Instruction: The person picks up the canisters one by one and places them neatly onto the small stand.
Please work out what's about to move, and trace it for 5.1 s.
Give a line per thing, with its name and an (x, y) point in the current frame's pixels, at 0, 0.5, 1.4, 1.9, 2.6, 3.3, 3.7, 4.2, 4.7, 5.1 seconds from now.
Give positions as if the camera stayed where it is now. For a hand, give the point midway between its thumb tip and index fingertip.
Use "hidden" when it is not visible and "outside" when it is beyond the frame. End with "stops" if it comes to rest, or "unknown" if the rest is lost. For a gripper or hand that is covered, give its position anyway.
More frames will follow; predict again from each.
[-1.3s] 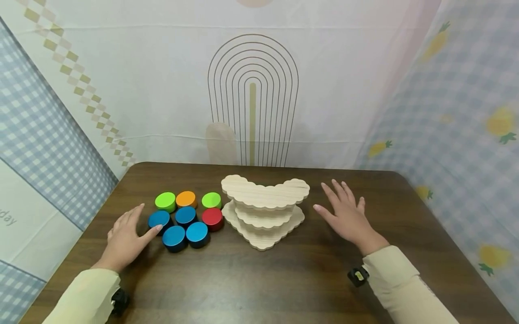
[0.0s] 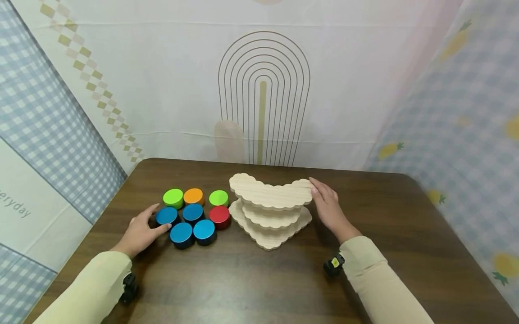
blue round canister: (168, 219) (168, 219) (166, 218) (161, 216) (162, 191) (206, 182) (233, 179) (263, 178) (282, 181) (296, 184)
left hand: (168, 214) (171, 217) (169, 218) (164, 217) (166, 192) (209, 183) (236, 180) (265, 180) (285, 184) (299, 186)

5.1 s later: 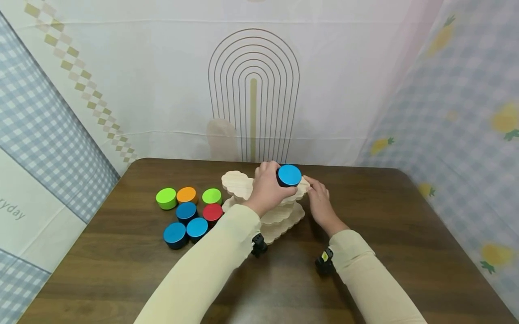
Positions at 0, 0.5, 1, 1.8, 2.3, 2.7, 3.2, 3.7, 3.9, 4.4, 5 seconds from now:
left hand: (291, 180) (297, 180) (300, 181) (294, 175) (270, 168) (234, 174) (199, 184) (183, 204) (181, 210) (181, 227) (182, 234)

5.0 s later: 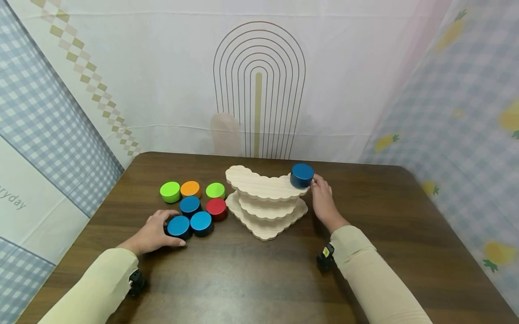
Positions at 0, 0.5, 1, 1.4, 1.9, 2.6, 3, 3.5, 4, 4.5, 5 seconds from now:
blue round canister: (179, 228) (179, 228) (176, 225) (174, 219) (177, 213) (201, 203) (221, 192) (249, 182) (266, 181) (274, 182) (280, 182)
left hand: (185, 227) (185, 229) (182, 226) (180, 220) (183, 212) (208, 202) (227, 193) (254, 183) (270, 182) (278, 184) (284, 185)

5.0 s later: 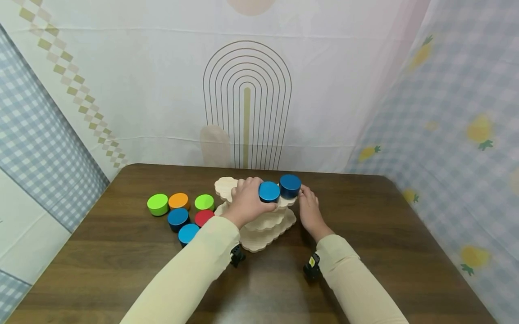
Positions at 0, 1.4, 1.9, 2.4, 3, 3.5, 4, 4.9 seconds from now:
left hand: (273, 196) (269, 193) (249, 189) (216, 193) (183, 202) (172, 213) (172, 218) (179, 220)

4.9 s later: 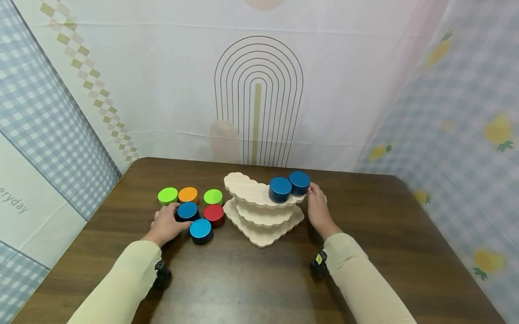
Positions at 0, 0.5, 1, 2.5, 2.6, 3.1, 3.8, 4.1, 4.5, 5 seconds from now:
blue round canister: (187, 212) (188, 213) (187, 213) (213, 194) (218, 193) (236, 186) (252, 184) stops
left hand: (188, 214) (190, 213) (190, 213) (216, 196) (221, 195) (240, 188) (255, 186) (257, 188) (258, 188) (247, 184)

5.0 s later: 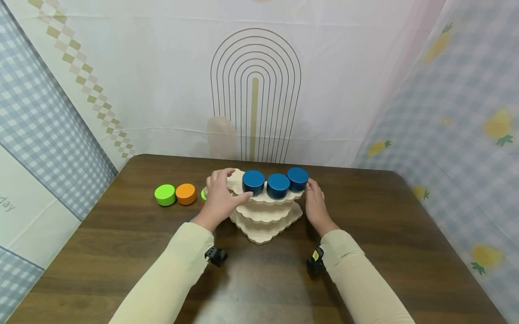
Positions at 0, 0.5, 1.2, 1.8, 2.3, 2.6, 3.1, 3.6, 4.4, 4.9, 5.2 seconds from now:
blue round canister: (197, 228) (197, 228) (197, 228) (197, 228) (199, 229) (199, 229) (197, 226) (197, 216) (206, 191) (219, 181) (225, 178)
left hand: (245, 181) (221, 187) (207, 206) (204, 222) (205, 227) (203, 228) (201, 225) (201, 214) (210, 188) (222, 179) (227, 176)

